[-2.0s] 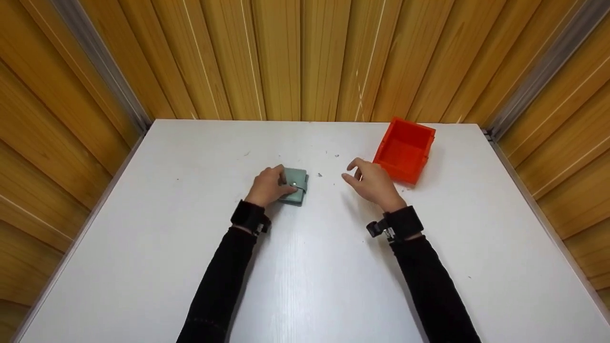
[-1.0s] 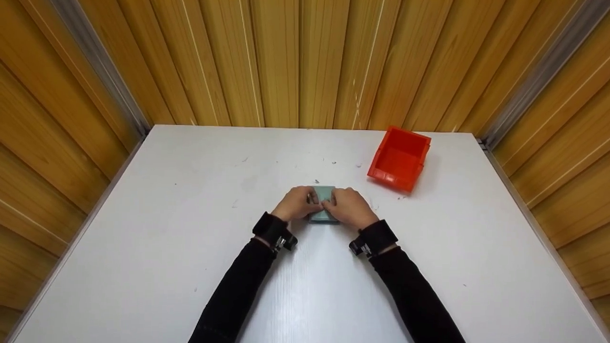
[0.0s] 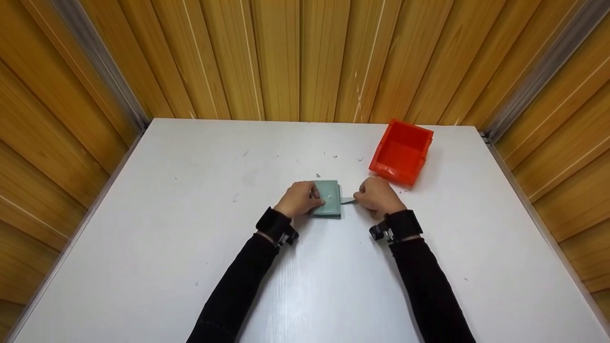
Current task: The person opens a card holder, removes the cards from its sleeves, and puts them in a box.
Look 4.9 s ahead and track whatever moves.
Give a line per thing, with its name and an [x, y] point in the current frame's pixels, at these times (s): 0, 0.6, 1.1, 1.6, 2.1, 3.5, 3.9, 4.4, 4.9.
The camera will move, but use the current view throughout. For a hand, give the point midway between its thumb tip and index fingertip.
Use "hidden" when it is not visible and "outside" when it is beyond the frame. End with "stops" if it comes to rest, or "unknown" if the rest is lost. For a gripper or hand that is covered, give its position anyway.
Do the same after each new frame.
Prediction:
mint green card holder: [326, 199] [326, 199] [327, 193] [325, 201] [313, 199] [317, 203] stops
left hand: [326, 204] [326, 204] [340, 199] [320, 188] [292, 203] [318, 195] [321, 194] stops
right hand: [364, 203] [367, 210] [369, 210] [367, 209] [368, 208] [336, 199] stops

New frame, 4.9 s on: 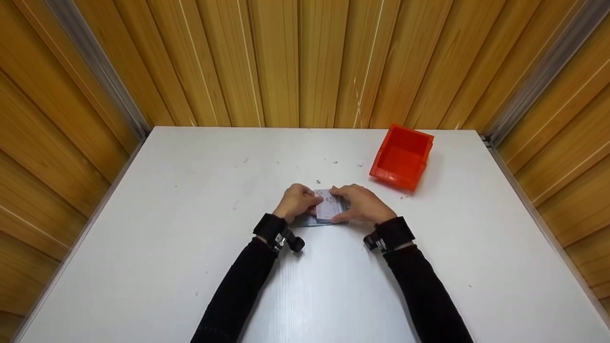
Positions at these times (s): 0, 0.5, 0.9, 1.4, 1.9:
white patterned card: [326, 205] [320, 203] [298, 200] [291, 197] [294, 195]
left hand: [324, 203] [316, 203] [298, 201] [291, 198] [294, 195]

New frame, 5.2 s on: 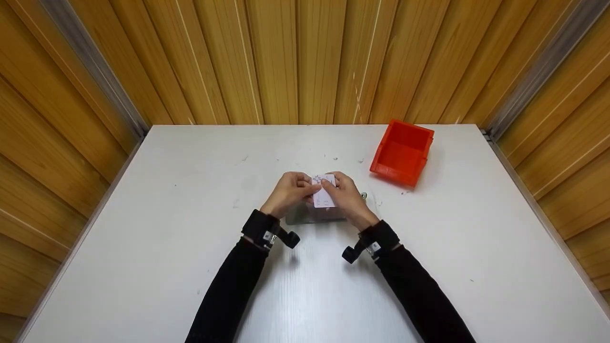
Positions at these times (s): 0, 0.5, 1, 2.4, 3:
white patterned card: [324, 191] [324, 190] [360, 169] [397, 150] [386, 162]
left hand: [322, 191] [323, 190] [308, 198] [308, 209] [308, 209]
right hand: [327, 183] [328, 182] [365, 159] [408, 141] [394, 160]

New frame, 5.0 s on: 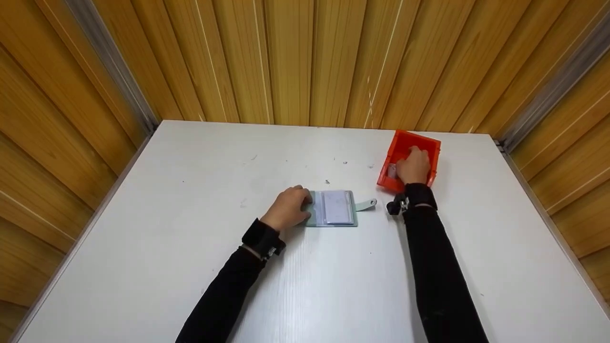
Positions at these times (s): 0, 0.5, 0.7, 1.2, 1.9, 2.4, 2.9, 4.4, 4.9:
left hand: [316, 213] [315, 212] [315, 213] [315, 213] [315, 213] [308, 188] [313, 213] [332, 204] [336, 206]
right hand: [411, 157] [394, 143] [361, 173] [342, 210] [341, 211] [323, 220] [333, 215] [344, 213] [343, 213]

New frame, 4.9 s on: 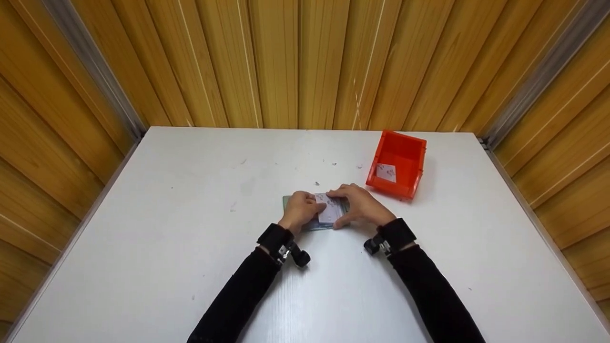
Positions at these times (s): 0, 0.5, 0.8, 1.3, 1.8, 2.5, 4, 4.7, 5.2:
white patterned card: [328, 209] [328, 208] [328, 208] [327, 208] [327, 208] [310, 206] [299, 183] [316, 194] [325, 202]
left hand: [327, 207] [326, 206] [327, 207] [326, 207] [326, 207] [310, 206] [297, 183] [314, 194] [326, 202]
right hand: [334, 214] [333, 213] [334, 214] [334, 214] [334, 215] [334, 214] [334, 216] [337, 181] [333, 190]

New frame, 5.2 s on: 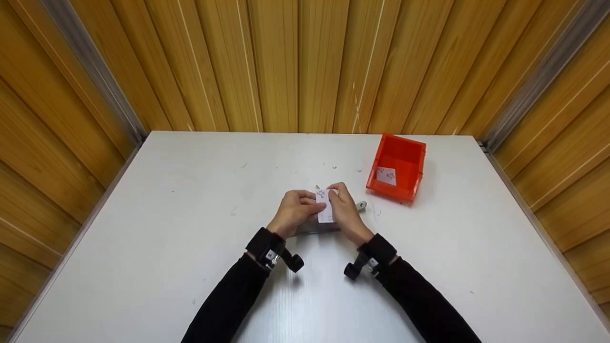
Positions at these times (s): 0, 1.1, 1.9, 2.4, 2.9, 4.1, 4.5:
white patterned card: [325, 206] [401, 167] [392, 171] [390, 178] [388, 181] hidden [392, 190]
left hand: [326, 206] [310, 219] stops
right hand: [333, 193] [417, 159] [403, 160] [402, 169] [393, 179] [391, 179] [388, 156]

